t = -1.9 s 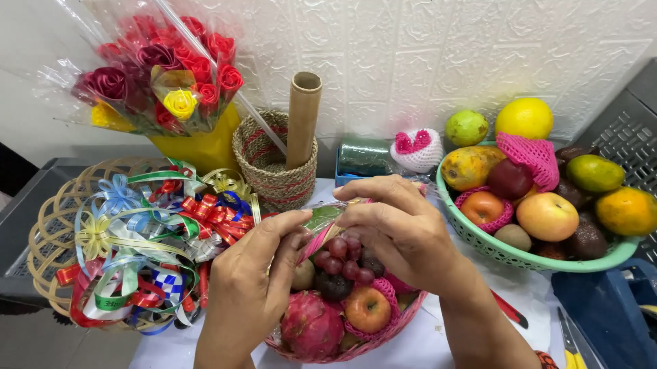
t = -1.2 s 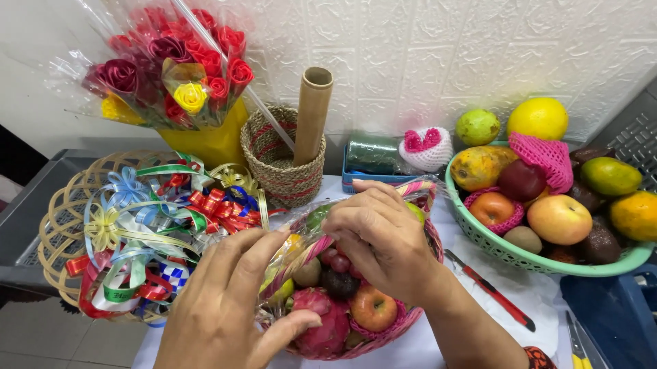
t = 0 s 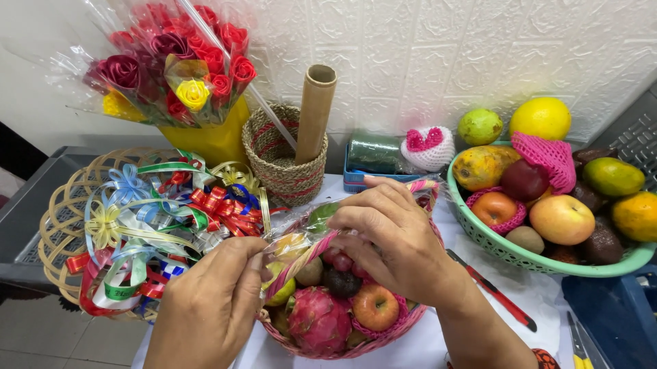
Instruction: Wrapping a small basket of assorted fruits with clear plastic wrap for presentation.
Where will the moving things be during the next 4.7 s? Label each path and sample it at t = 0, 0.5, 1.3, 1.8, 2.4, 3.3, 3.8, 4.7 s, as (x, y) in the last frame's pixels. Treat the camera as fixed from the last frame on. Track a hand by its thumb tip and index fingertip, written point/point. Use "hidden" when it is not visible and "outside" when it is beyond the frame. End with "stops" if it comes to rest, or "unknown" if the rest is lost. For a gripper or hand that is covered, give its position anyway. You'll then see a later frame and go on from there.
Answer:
clear plastic wrap sheet: (296, 236) (296, 239) (286, 243) (287, 249) (321, 220) (321, 213) (320, 213) (334, 212)
left hand: (258, 263)/(264, 249) (269, 270)/(273, 251) (274, 293)/(276, 258) (315, 334)/(281, 250) (296, 254)/(299, 247) (298, 244)/(311, 233) (329, 263)/(322, 237) (314, 256)/(319, 243)
right hand: (337, 238)/(335, 226) (326, 248)/(321, 229) (325, 244)/(317, 246) (318, 252)/(310, 249) (381, 201)/(370, 189) (358, 216)/(335, 209) (345, 227)/(339, 217) (373, 210)/(367, 213)

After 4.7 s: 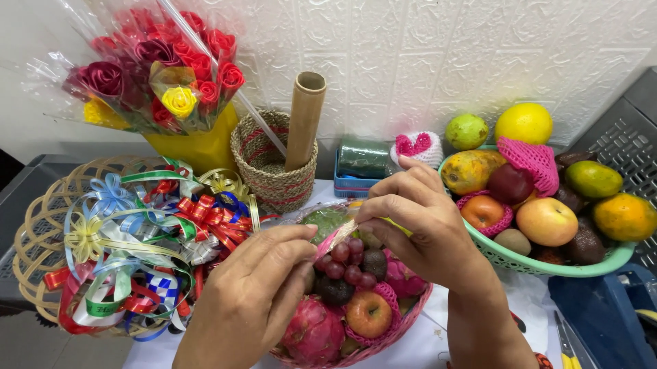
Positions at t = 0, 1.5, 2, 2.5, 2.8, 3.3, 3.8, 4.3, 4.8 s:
left hand: (309, 266)/(314, 253) (303, 265)/(305, 249) (346, 290)/(328, 235) (328, 257)/(326, 229) (327, 258)/(323, 228) (330, 253)/(326, 225) (329, 258)/(337, 234) (319, 260)/(331, 238) (299, 268)/(298, 254)
right hand: (368, 217)/(361, 220) (376, 211)/(365, 218) (373, 216)/(364, 221) (347, 241)/(344, 232) (353, 234)/(337, 241) (350, 242)/(343, 246) (374, 212)/(359, 207) (369, 209)/(364, 218) (375, 211)/(363, 217)

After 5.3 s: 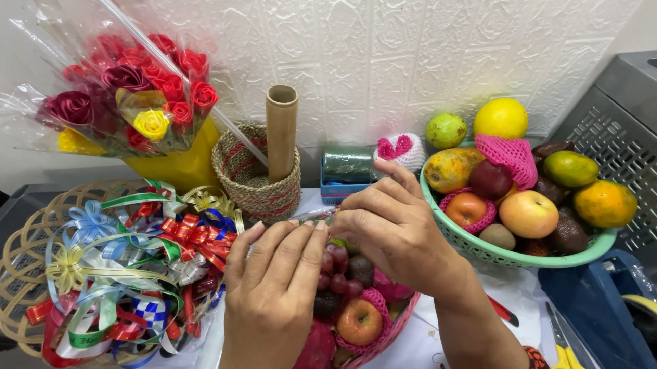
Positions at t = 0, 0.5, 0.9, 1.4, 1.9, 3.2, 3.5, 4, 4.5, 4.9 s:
clear plastic wrap sheet: (311, 218) (338, 215) (345, 210) (352, 204) (341, 213) (342, 222) (339, 225) (341, 230) (341, 226) (336, 227)
left hand: (317, 252)/(324, 227) (313, 253)/(327, 232) (314, 247)/(324, 231) (314, 247)/(324, 232) (306, 254)/(326, 230) (306, 260)/(320, 228) (307, 264)/(322, 232) (305, 271)/(323, 237) stops
right hand: (341, 224)/(335, 227) (393, 190)/(378, 182) (400, 189)/(388, 178) (404, 176)/(401, 179) (399, 187)/(394, 192) (421, 272)/(409, 258) (513, 257)/(499, 244) outside outside outside

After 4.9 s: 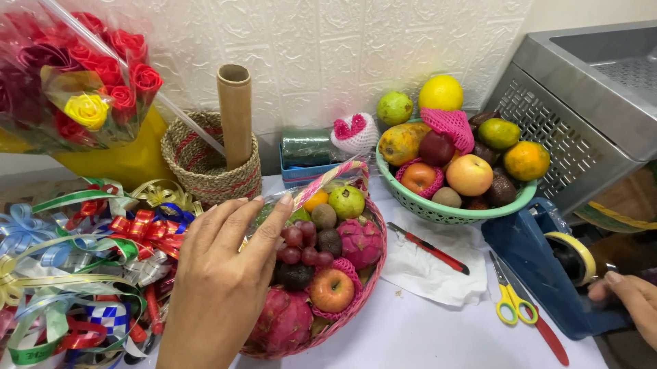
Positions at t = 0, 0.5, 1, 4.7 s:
right hand: (613, 272)/(591, 298) (606, 273)/(612, 260) (598, 283)/(597, 281) (591, 270)/(609, 244)

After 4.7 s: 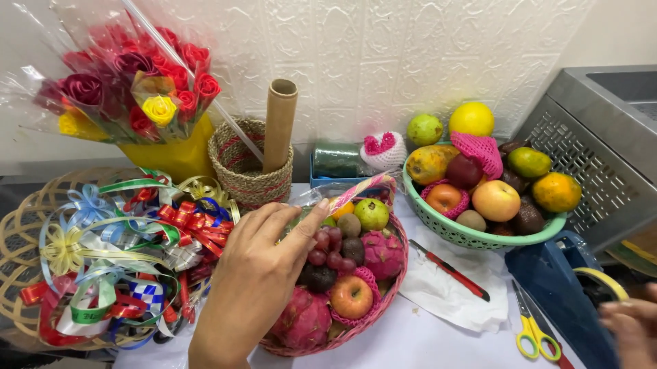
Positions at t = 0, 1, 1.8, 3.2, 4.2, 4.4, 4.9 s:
clear plastic wrap sheet: (328, 197) (312, 197) (309, 200) (297, 207) (310, 202) stops
piece of clear adhesive tape: hidden (351, 194) (372, 179) hidden (400, 184) (399, 187) (357, 216)
left hand: (310, 241)/(324, 207) (309, 238)/(321, 204) (306, 245)/(323, 201) (304, 245)/(314, 220) (304, 245)/(322, 206) stops
right hand: (619, 309)/(641, 284) (354, 203)/(367, 147) (378, 192)/(379, 146) (360, 219)/(306, 219) (415, 193)/(430, 141) (415, 194)/(434, 138) (375, 237)/(395, 176)

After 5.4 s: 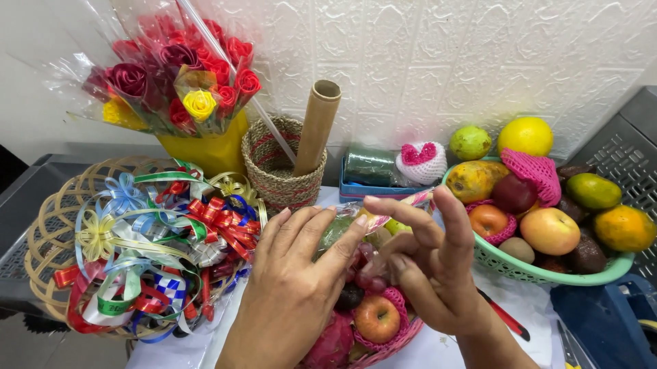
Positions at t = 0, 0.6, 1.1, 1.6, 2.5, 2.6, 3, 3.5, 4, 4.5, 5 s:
clear plastic wrap sheet: (345, 217) (353, 216) (357, 214) (354, 213) (363, 214) (363, 213) (365, 212) (366, 210) (367, 211) (372, 210) (374, 209)
piece of clear adhesive tape: (374, 238) (384, 221) (383, 213) (377, 209) (379, 210) (379, 209) hidden hidden hidden hidden hidden
left hand: (349, 257)/(365, 220) (347, 257)/(363, 223) (347, 256)/(363, 222) (352, 262)/(362, 222) (385, 274)/(378, 221) (384, 273)/(376, 222) (382, 257)/(374, 222) (374, 242)/(375, 220) (360, 246)/(373, 224) stops
right hand: (397, 259)/(441, 194) (401, 231)/(438, 167) (386, 226)/(426, 162) (380, 223)/(411, 162) (380, 221)/(408, 160) (380, 220)/(406, 161) (396, 216)/(415, 160) (409, 230)/(424, 166) (417, 249)/(407, 239) (392, 247)/(400, 229) (402, 232)/(400, 229)

